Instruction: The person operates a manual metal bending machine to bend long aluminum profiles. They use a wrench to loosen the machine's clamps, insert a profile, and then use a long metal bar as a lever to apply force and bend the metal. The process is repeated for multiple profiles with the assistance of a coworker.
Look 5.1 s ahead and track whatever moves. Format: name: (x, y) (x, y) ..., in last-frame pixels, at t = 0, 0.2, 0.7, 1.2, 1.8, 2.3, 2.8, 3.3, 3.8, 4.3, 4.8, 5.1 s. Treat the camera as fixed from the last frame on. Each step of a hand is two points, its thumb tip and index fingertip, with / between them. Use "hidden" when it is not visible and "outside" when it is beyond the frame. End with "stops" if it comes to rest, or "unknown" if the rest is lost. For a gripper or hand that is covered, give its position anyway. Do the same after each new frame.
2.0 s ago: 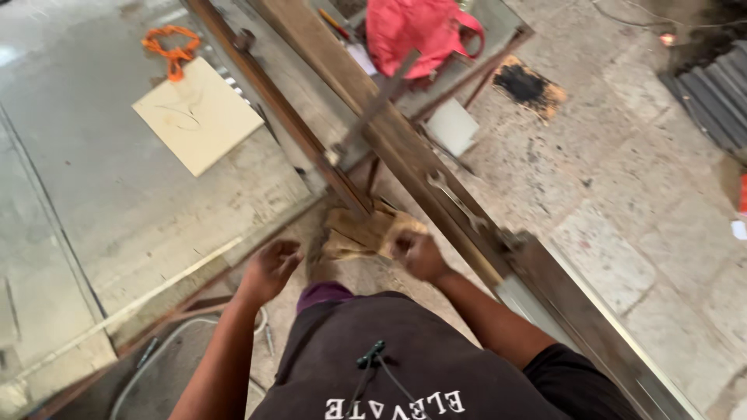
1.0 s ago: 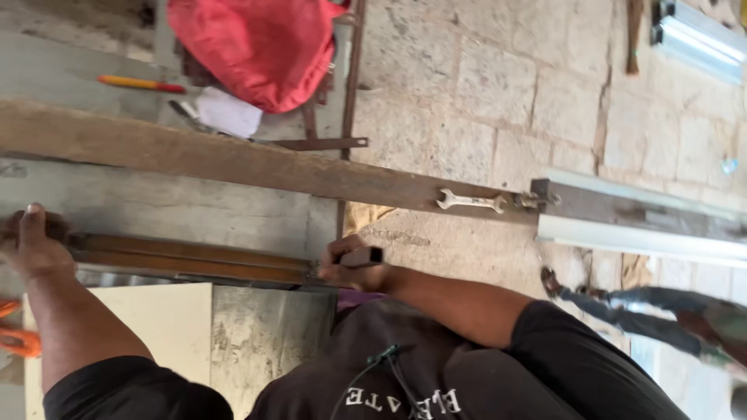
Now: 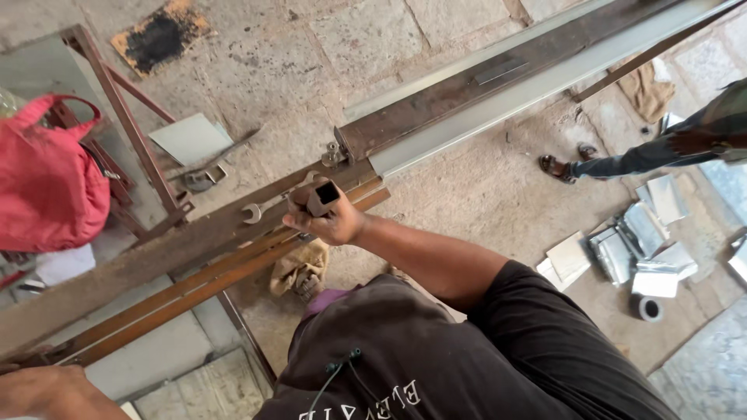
long rusty bending bar with lever handles: (210, 280) (204, 264) (214, 260) (239, 241) (427, 159) (487, 137) (588, 104) (566, 97) (518, 108) (519, 120) (530, 119) (527, 118)
small metal clamp nut: (330, 157) (330, 157) (330, 157) (330, 157) (330, 157) (330, 157) (330, 157) (330, 157) (330, 157) (353, 170) (322, 142) (323, 136)
left hand: outside/(8, 355) outside outside/(14, 351) (64, 303)/(78, 309) (333, 194)/(341, 194) (320, 238)/(270, 235) (448, 161)/(430, 146) (364, 222)/(361, 219) (305, 202)/(303, 206) (370, 182)/(348, 163) (342, 153)/(337, 144) (349, 144)/(339, 137)
right hand: (286, 217)/(312, 218) (277, 203)/(304, 206) (288, 187)/(317, 191) (362, 155)/(376, 160) (596, 70)/(588, 79) (653, 15)/(645, 18) (541, 154)/(539, 83) (475, 123)/(480, 141) (537, 60)/(542, 87) (548, 66)/(550, 88) (554, 74)/(558, 87) (552, 76)/(556, 88)

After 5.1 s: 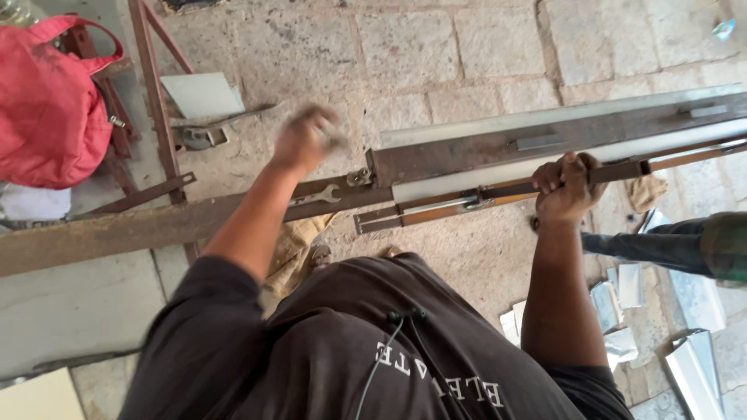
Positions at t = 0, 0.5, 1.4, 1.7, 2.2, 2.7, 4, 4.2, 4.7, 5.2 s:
small metal clamp nut: (329, 131) (287, 111) (301, 126) (356, 175) (300, 141) (305, 142) (352, 164) (302, 133) (355, 160) (299, 134)
left hand: (352, 148)/(345, 137) (297, 99)/(291, 91) (314, 133)/(311, 122) (355, 181)/(348, 170) (341, 157)/(332, 154) (330, 141)/(321, 141) (355, 175)/(350, 155) (322, 131)/(312, 125) (360, 172)/(350, 152) (331, 137)/(321, 136)
right hand: (572, 156)/(572, 169) (575, 157)/(579, 167) (570, 157)/(574, 163) (569, 159)/(574, 166) (565, 162)/(570, 176) (568, 158)/(574, 169) (562, 151)/(570, 163) (564, 151)/(570, 167) (554, 153)/(561, 166) (549, 154)/(558, 174)

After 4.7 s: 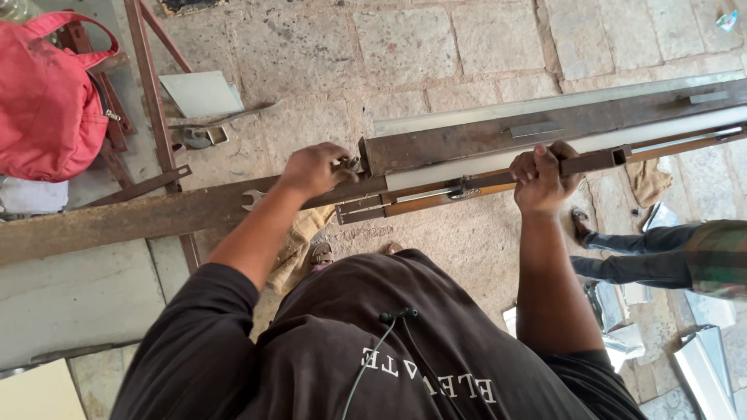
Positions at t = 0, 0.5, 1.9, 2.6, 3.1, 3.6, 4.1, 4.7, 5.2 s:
long rusty bending bar with lever handles: (519, 178) (518, 186) (535, 168) (533, 164) (536, 163) (525, 170) (522, 171) (530, 169) (530, 168)
silver open-ended wrench: (275, 196) (275, 196) (275, 196) (275, 196) (275, 196) (275, 196) (309, 191) (349, 187) (340, 183)
small metal clamp nut: (345, 165) (290, 141) hidden (365, 179) (360, 183) (361, 175) stops
left hand: (351, 176)/(341, 156) (322, 143)/(312, 142) (327, 177)/(321, 163) (377, 194)/(358, 173) (351, 191)/(354, 180) (371, 184)/(351, 172) (307, 193)/(302, 171) (348, 191)/(342, 194) (335, 192)/(336, 196)
right hand: (542, 149)/(549, 161) (537, 149)/(547, 169) (455, 201)/(485, 175) (468, 176)/(497, 162) stops

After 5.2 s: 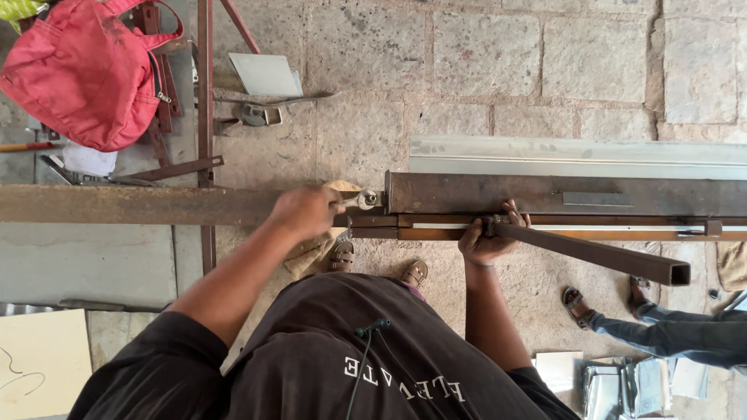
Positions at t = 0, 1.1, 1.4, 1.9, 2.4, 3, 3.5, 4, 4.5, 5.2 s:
long rusty bending bar with lever handles: (549, 230) (551, 235) (554, 236) (561, 234) (556, 231) (564, 232) (558, 230) (565, 234) (561, 224) (566, 230)
silver open-ended wrench: (334, 204) (324, 204) (324, 197) (379, 156) (310, 203) (385, 154) (321, 193) (372, 156) (324, 175) hidden
left hand: (336, 209)/(338, 212) (311, 214)/(306, 210) (314, 203)/(313, 199) (402, 134)/(406, 121) (293, 204)/(292, 202) (401, 142)/(405, 124) (303, 192)/(308, 193) (379, 128)/(378, 126) (303, 164)/(299, 165) (293, 143)/(297, 146)
right hand: (481, 221)/(509, 211) (475, 220)/(503, 210) (478, 218)/(504, 210) (477, 218)/(506, 209) (476, 217)/(505, 208) (478, 218)/(508, 209) (479, 216)/(506, 207) (480, 217)/(506, 207) (480, 211)/(509, 201) (475, 216)/(494, 208)

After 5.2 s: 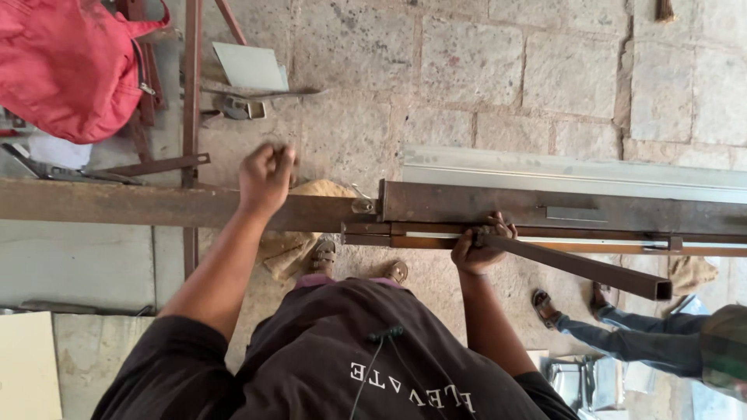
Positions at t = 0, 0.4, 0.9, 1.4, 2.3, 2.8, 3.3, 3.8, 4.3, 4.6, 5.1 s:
long rusty bending bar with lever handles: (543, 241) (543, 231) (535, 214) (608, 203) (608, 203) (608, 203) (608, 203) (608, 203) (639, 224) (641, 238) (647, 247)
silver open-ended wrench: hidden hidden hidden (362, 291) (398, 258) (350, 339) outside outside (392, 353) (393, 289) (381, 315)
left hand: (290, 150)/(293, 154) (305, 200)/(300, 198) (297, 189)/(290, 184) (322, 275)/(314, 270) outside outside/(370, 416) outside/(385, 401) (356, 394)/(359, 380) (380, 240)/(369, 231) (376, 210)/(373, 205) (380, 228)/(385, 228)
right hand: (469, 229)/(487, 223) (474, 227)/(500, 217) (454, 231)/(484, 216) (445, 316)/(446, 309) (426, 254)/(432, 239) (386, 316)/(391, 322) outside (639, 329)/(688, 318) (672, 241)/(663, 244) (668, 238)/(664, 242) (659, 241)/(651, 248)

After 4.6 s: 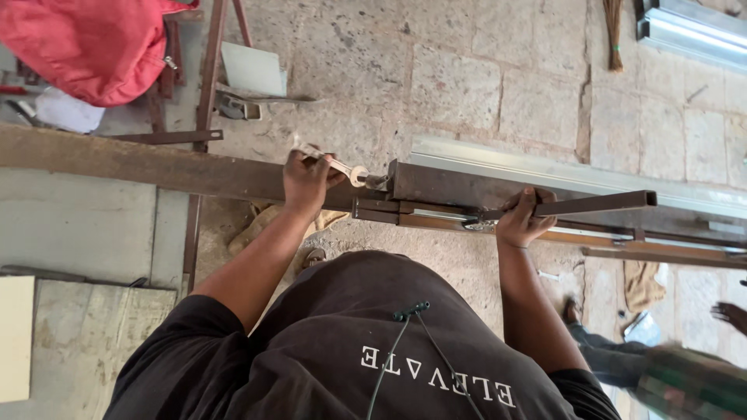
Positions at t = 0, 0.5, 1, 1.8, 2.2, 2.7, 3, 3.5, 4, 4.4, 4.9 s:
long rusty bending bar with lever handles: (543, 230) (546, 236) (546, 237) (551, 233) (541, 230) (538, 231) (555, 226) (553, 221) (483, 190) (454, 182) (459, 203)
silver open-ended wrench: (328, 160) (317, 163) (316, 160) (313, 145) (234, 162) (242, 174) (227, 160) stops
small metal clamp nut: (375, 182) (375, 182) (367, 181) (340, 175) (340, 175) (340, 175) (340, 175) (340, 175) (340, 175) (340, 175) hidden
left hand: (327, 158)/(325, 155) (330, 178)/(333, 180) (334, 176)/(338, 187) (332, 132)/(335, 135) (294, 159)/(305, 144) (312, 207)/(313, 174) (313, 209)/(306, 174) (473, 212)/(491, 166) (458, 279)/(455, 272) (413, 311)/(404, 305) (399, 300)/(393, 296)
right hand: (531, 188)/(528, 191) (524, 188)/(520, 195) (523, 191)/(519, 197) (529, 192)/(528, 192) (533, 189)/(529, 191) (533, 190)/(527, 197) (527, 187)/(528, 186) (536, 107)/(574, 108) (419, 297)/(471, 266) (393, 324)/(449, 286) (376, 287)/(405, 279)

